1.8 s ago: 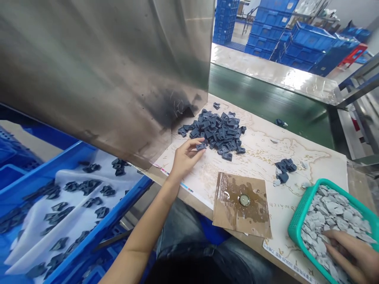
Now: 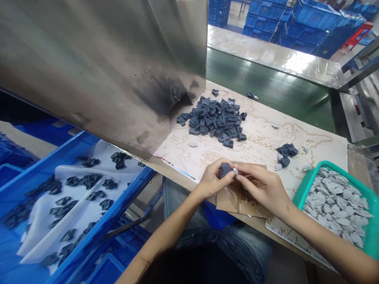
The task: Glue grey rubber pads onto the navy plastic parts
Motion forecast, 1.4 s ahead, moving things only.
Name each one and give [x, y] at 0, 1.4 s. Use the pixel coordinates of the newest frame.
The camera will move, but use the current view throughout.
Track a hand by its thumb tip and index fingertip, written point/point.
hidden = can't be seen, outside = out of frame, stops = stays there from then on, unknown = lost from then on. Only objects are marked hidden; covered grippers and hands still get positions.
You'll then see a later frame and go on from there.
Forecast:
navy plastic part: [226, 169] [237, 175]
grey rubber pad: [236, 171] [254, 179]
left hand: [236, 174]/[233, 171] [239, 179]/[242, 173]
right hand: [239, 175]/[231, 170] [254, 180]/[252, 178]

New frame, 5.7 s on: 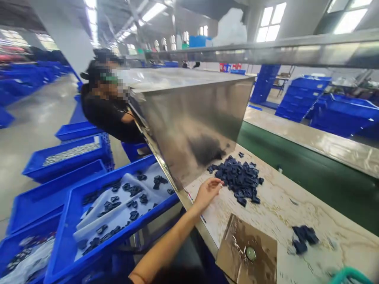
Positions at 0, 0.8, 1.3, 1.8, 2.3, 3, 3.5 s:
navy plastic part: hidden [223, 179] [234, 205] [231, 218] [227, 217] [247, 240] [257, 255]
grey rubber pad: hidden hidden [310, 259] [292, 258] [246, 255] [262, 240] [259, 252]
left hand: [218, 186]/[221, 182] [223, 182]/[225, 179] [228, 207]/[229, 201] [227, 221]/[229, 218] [228, 221]/[230, 219] [252, 246]/[245, 247] [257, 258]/[251, 260]

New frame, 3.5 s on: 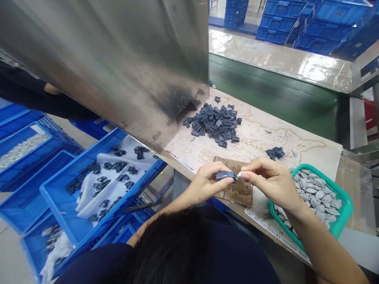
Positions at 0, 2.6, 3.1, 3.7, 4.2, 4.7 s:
grey rubber pad: [240, 174] hidden [232, 71] stops
navy plastic part: hidden hidden hidden [220, 145] [219, 150] [222, 157]
grey rubber pad: hidden hidden hidden [252, 162] [240, 160] [234, 174]

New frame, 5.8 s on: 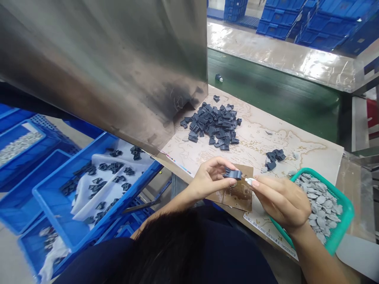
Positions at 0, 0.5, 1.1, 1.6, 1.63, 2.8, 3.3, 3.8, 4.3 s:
navy plastic part: [233, 174] [236, 177] [235, 176] [237, 180] [237, 181] [271, 97] stops
grey rubber pad: [249, 181] [249, 182] [254, 182] [248, 184] [248, 184] [267, 100] stops
navy plastic part: hidden hidden hidden hidden hidden [197, 139] [194, 144] [197, 145] [207, 165]
left hand: [238, 182]/[232, 171] [240, 185]/[235, 175] [239, 185]/[233, 174] [240, 190]/[236, 178] [240, 190]/[236, 179] [198, 142]/[198, 135] [199, 144]/[196, 140] [200, 148]/[201, 141] [206, 166]/[207, 161]
right hand: [254, 183]/[249, 184] [254, 186]/[250, 185] [258, 183]/[253, 185] [252, 189]/[247, 187] [252, 189]/[247, 188] [293, 115]/[298, 124] [294, 208]/[293, 206] [294, 206]/[293, 203] [257, 199]/[261, 197]

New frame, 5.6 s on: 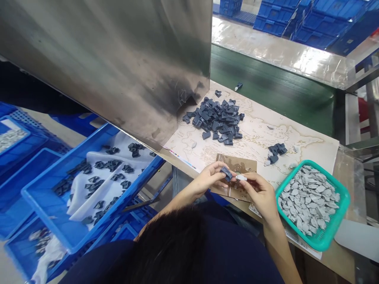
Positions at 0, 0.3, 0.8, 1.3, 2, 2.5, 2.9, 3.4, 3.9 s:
navy plastic part: [226, 173] [226, 170] [222, 168] [227, 172] [227, 173] [227, 174] [226, 180] [249, 147] [286, 107]
grey rubber pad: [241, 177] [240, 176] [236, 177] [248, 175] [241, 174] [238, 178] [234, 186] [254, 148] [287, 111]
left hand: [232, 175]/[227, 170] [228, 171]/[226, 167] [225, 168]/[224, 165] [231, 178]/[228, 169] [231, 180]/[228, 171] [231, 180]/[228, 171] [230, 182]/[229, 177] [218, 150]/[214, 139] [210, 137]/[210, 131]
right hand: [240, 179]/[239, 179] [241, 177]/[242, 179] [236, 175]/[233, 178] [250, 173]/[247, 173] [243, 178]/[243, 175] [243, 182]/[240, 183] [242, 193]/[233, 192] [255, 149]/[252, 149] [294, 105]/[294, 106]

